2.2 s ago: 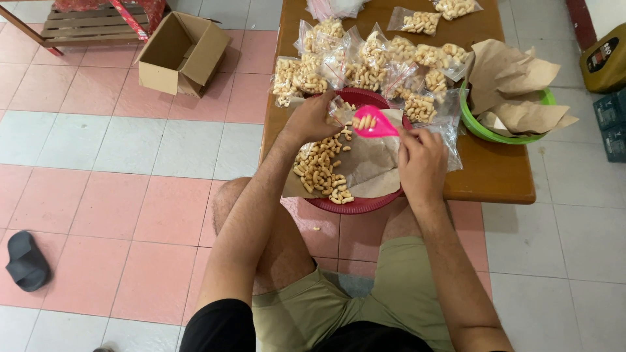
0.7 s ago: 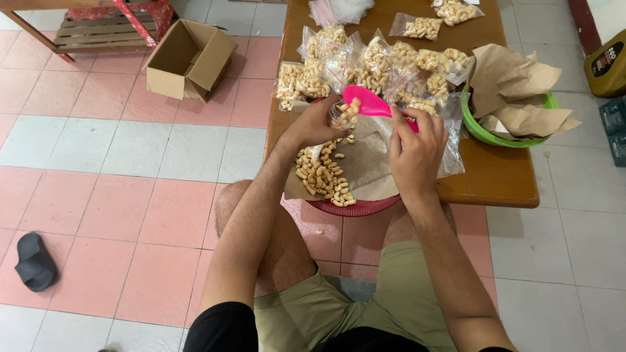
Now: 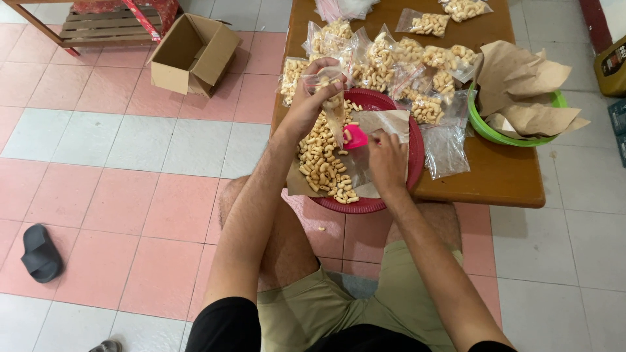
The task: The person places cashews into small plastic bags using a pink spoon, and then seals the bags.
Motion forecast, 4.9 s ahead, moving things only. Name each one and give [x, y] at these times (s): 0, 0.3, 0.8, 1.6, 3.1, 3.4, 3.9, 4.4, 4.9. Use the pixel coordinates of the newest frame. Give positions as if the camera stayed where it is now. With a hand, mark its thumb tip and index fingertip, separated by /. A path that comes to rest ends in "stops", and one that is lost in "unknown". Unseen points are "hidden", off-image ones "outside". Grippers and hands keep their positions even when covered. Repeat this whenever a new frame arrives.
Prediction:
pink plastic spoon: [359, 138] [361, 145] [387, 111] [393, 102] [358, 135] [378, 111] [408, 97] [358, 151] [380, 103]
small clear zip bag of cashews: [332, 103] [330, 99] [342, 117] [339, 108] [332, 100] [340, 110] [357, 98] [351, 102] [340, 118]
left hand: [342, 86]/[338, 65] [348, 105]/[337, 80] [349, 131]/[345, 104] [355, 117]/[357, 97] [347, 104]/[330, 87] [348, 122]/[333, 103] [372, 114]/[359, 95] [360, 119]/[349, 93] [346, 139]/[332, 116]
right hand: [370, 152]/[368, 137] [377, 156]/[371, 148] [410, 132]/[404, 118] [417, 125]/[413, 109] [375, 148]/[364, 141] [400, 136]/[390, 119] [427, 131]/[424, 110] [377, 165]/[369, 155] [403, 132]/[395, 109]

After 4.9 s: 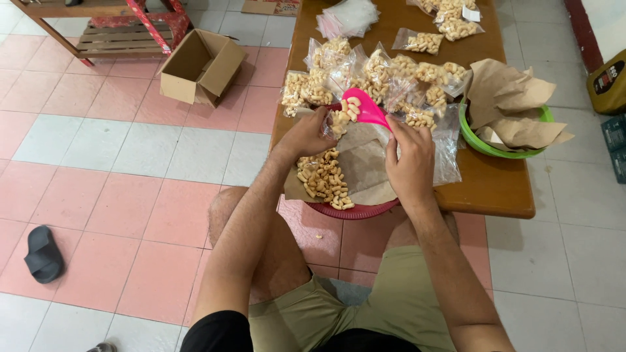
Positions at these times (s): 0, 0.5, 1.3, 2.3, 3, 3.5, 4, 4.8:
pink plastic spoon: [371, 110] [383, 154] [372, 119] [350, 160] [380, 123] [368, 103] [356, 149] [368, 103]
small clear zip bag of cashews: [335, 125] [325, 122] [333, 122] [337, 111] [337, 120] stops
left hand: [340, 145]/[329, 124] [335, 117]/[330, 101] [338, 140]/[329, 118] [345, 116]/[343, 93] [347, 136]/[343, 112] [343, 137]/[342, 115] [343, 128]/[342, 105] [339, 135]/[335, 112]
right hand: [392, 138]/[385, 117] [398, 168]/[396, 162] [395, 144]/[387, 129] [366, 178]/[360, 167] [402, 144]/[397, 130] [394, 125]/[386, 107] [370, 169]/[365, 158] [391, 128]/[384, 112]

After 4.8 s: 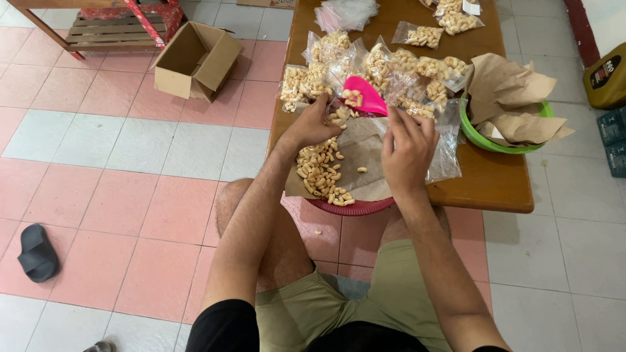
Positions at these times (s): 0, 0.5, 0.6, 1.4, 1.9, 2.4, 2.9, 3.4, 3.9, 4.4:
pink plastic spoon: [371, 100] [395, 149] [385, 163] [377, 124] [365, 105] [377, 158] [354, 155] [374, 103] [378, 100] [382, 168]
small clear zip bag of cashews: [339, 116] [333, 113] [332, 115] [336, 119] [332, 118] [328, 111] [326, 109] [340, 114] [338, 112] [337, 119]
left hand: [340, 132]/[336, 109] [337, 116]/[337, 92] [338, 113]/[336, 89] [339, 134]/[335, 109] [338, 135]/[337, 110] [333, 113]/[329, 90] [333, 114]/[332, 89] [344, 131]/[344, 104] [342, 127]/[346, 102] [342, 119]/[350, 81]
right hand: [395, 125]/[387, 109] [411, 161]/[406, 152] [400, 174]/[395, 166] [400, 145]/[393, 130] [390, 127]/[381, 111] [392, 169]/[389, 162] [374, 166]/[367, 159] [398, 124]/[391, 109] [404, 122]/[396, 106] [397, 177]/[398, 168]

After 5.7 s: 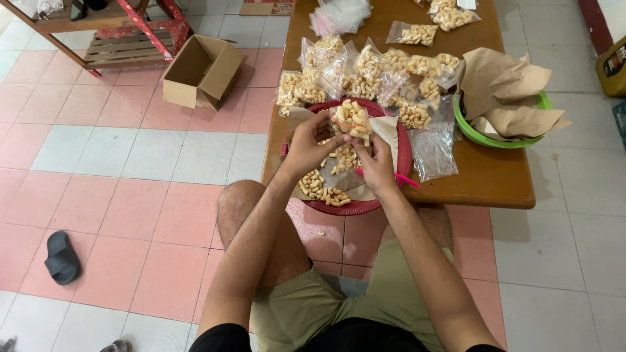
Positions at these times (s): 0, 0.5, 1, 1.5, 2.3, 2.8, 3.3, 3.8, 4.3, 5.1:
small clear zip bag of cashews: [349, 135] [342, 142] [341, 150] [345, 164] [355, 148] [365, 138] [340, 143] [342, 143] [345, 140] [338, 146]
left hand: [353, 139]/[345, 116] [342, 139]/[338, 125] [342, 144]/[336, 126] [332, 142]/[316, 124] [348, 123]/[347, 120] [353, 131]/[352, 128] [339, 133]/[340, 131] [339, 131]/[337, 127] [341, 127]/[341, 124] [331, 128]/[331, 127]
right hand: [351, 137]/[351, 136] [343, 139]/[345, 147] [346, 139]/[345, 150] [354, 144]/[347, 148] [373, 134]/[364, 132] [365, 135]/[376, 120] [343, 131]/[344, 132] [349, 132]/[352, 133] [366, 132]/[370, 131] [369, 128]/[372, 127]

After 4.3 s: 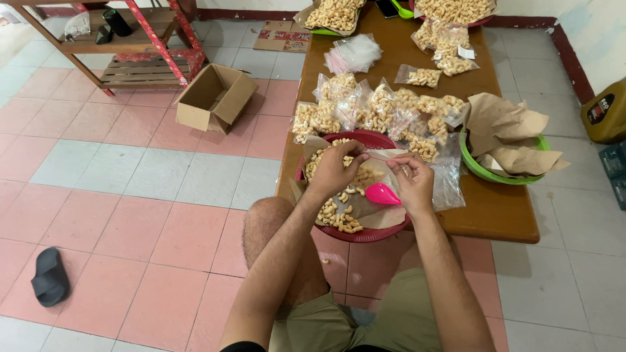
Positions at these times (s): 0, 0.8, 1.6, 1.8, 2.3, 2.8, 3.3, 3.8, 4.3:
small clear zip bag of cashews: [371, 169] [365, 175] [375, 149] [380, 156] [406, 124] [440, 104] [447, 102] [454, 102] [454, 102]
left hand: [366, 157]/[366, 154] [357, 158]/[357, 156] [360, 140]/[359, 137] [367, 140]/[366, 138] [335, 139]/[352, 132] [303, 157]/[303, 164] [325, 143]/[311, 153] [301, 149]/[308, 159] [310, 161]/[311, 173]
right hand: [387, 163]/[390, 162] [391, 160]/[393, 158] [396, 139]/[396, 136] [386, 139]/[389, 136] [417, 121]/[408, 120] [450, 106]/[465, 92] [464, 99]/[456, 115] [442, 120]/[436, 109] [439, 149]/[431, 152]

